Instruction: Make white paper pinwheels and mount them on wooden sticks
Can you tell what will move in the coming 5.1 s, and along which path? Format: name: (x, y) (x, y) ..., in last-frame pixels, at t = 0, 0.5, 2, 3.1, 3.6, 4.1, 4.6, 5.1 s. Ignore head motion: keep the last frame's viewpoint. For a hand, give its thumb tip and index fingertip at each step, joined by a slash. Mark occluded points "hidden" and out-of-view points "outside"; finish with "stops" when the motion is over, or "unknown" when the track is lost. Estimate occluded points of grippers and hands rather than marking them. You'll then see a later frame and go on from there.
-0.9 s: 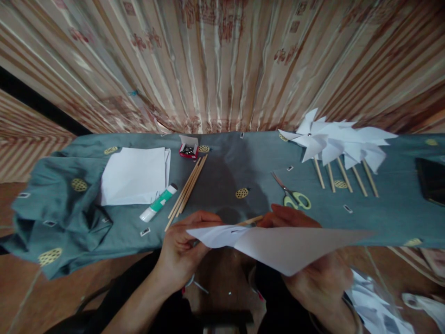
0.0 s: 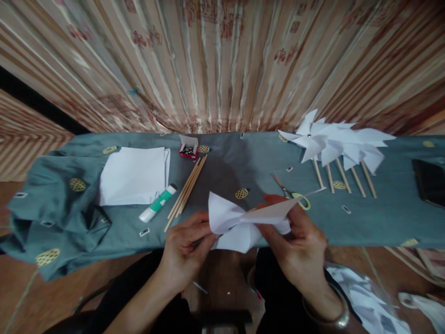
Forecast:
white paper pinwheel on a wooden stick: (242, 221) (246, 213) (259, 196) (248, 179) (244, 160) (241, 156) (239, 157) (238, 157)
left hand: (221, 230)/(233, 229) (227, 229)/(232, 222) (222, 226)/(226, 218) (225, 224)/(224, 214) (226, 216)/(223, 203) (226, 214)/(223, 203) stops
right hand: (258, 221)/(263, 203) (253, 213)/(260, 191) (262, 200)/(265, 190) (267, 190)/(266, 177) (268, 181)/(279, 160) (260, 181)/(265, 161) (259, 185)/(257, 188) (253, 191)/(252, 194)

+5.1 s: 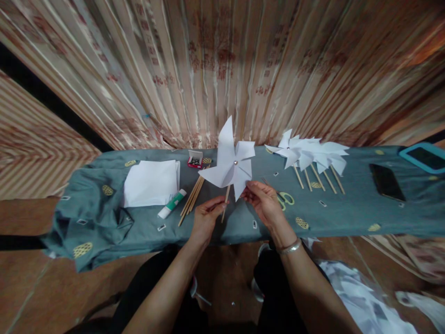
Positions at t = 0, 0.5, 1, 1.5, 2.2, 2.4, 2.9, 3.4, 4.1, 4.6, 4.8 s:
right hand: (246, 183)/(246, 188) (245, 185)/(245, 191) (235, 192)/(236, 199) (269, 174)/(270, 173) (254, 183)/(258, 176) (251, 186)/(253, 181) (245, 189)/(247, 199) (239, 194)/(240, 202) (260, 177)/(263, 172) (257, 184)/(259, 179) (253, 187)/(254, 183)

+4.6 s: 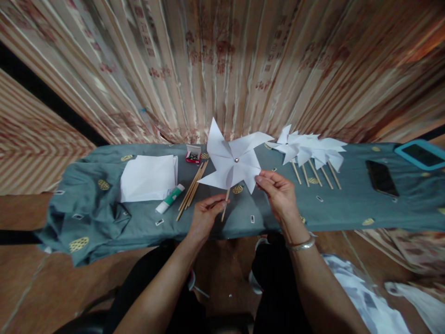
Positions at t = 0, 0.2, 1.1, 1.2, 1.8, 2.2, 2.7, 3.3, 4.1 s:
white paper pinwheel on a wooden stick: (236, 160) (235, 160) (239, 161) (238, 160) (241, 161) (238, 159) (237, 159) (240, 159) (244, 154)
left hand: (228, 201)/(226, 196) (228, 201)/(226, 196) (230, 203)/(229, 197) (230, 202)/(229, 197) (231, 204)/(230, 199) (229, 202)/(228, 197) (229, 201)/(227, 196) (233, 201)/(231, 196) (238, 199)/(235, 193)
right hand: (255, 178)/(257, 174) (251, 181)/(252, 178) (238, 187)/(240, 189) (238, 187)/(238, 187) (264, 171)/(270, 160) (262, 174)/(265, 168) (254, 181)/(256, 175) (242, 187)/(245, 184) (238, 190)/(240, 186)

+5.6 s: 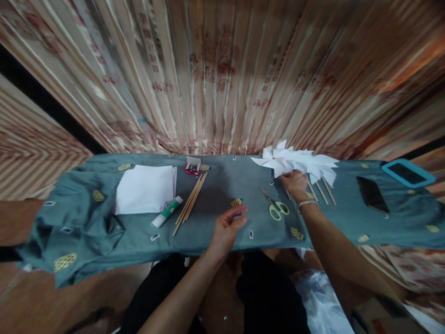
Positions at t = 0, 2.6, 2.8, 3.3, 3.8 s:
square sheet of white paper: (145, 189) (142, 194) (144, 194) (140, 197) (178, 190)
left hand: (250, 218)/(246, 207) (262, 267)/(265, 256) (266, 270)/(271, 262) (269, 274)/(271, 261) (256, 263)/(264, 262)
right hand: (281, 175)/(282, 179) (160, 201)/(160, 204) (156, 201)/(161, 202) (155, 191)/(157, 194) (198, 184)/(204, 185)

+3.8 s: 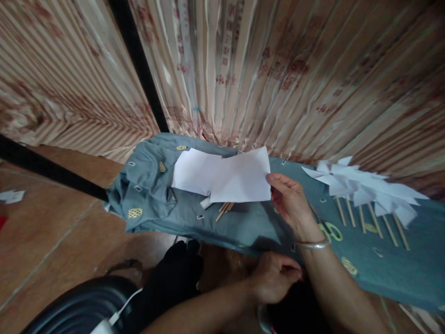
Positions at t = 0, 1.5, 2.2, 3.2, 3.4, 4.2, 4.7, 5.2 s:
square sheet of white paper: (243, 177) (280, 215) (275, 211) (270, 209) stops
left hand: (299, 276)/(307, 278) (263, 222)/(262, 210) (258, 221)/(262, 207) (270, 243)/(276, 226) stops
right hand: (266, 176)/(266, 179) (294, 223)/(288, 212) (288, 216)/(284, 204) stops

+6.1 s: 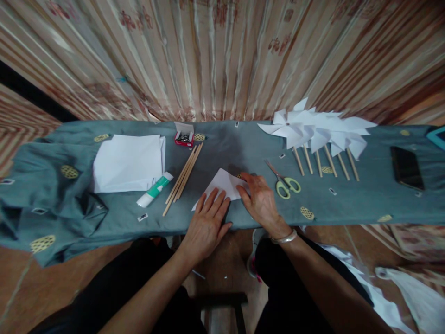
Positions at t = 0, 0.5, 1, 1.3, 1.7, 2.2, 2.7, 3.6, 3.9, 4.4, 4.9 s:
left hand: (230, 222)/(230, 200) (231, 222)/(230, 200) (231, 221)/(230, 199) (230, 222)/(229, 199) (222, 224)/(222, 203) (207, 220)/(212, 207) (200, 221)/(205, 212) (230, 227)/(235, 207) (229, 228)/(234, 208) (220, 229)/(226, 210) (202, 223)/(205, 217)
right hand: (238, 186)/(237, 174) (238, 187)/(237, 174) (231, 196)/(236, 177) (232, 196)/(236, 177) (243, 193)/(245, 176) (245, 191)/(244, 176) (255, 191)/(248, 176) (258, 192)/(248, 177) (240, 196)/(247, 178) (250, 193)/(250, 179) (264, 196)/(253, 178)

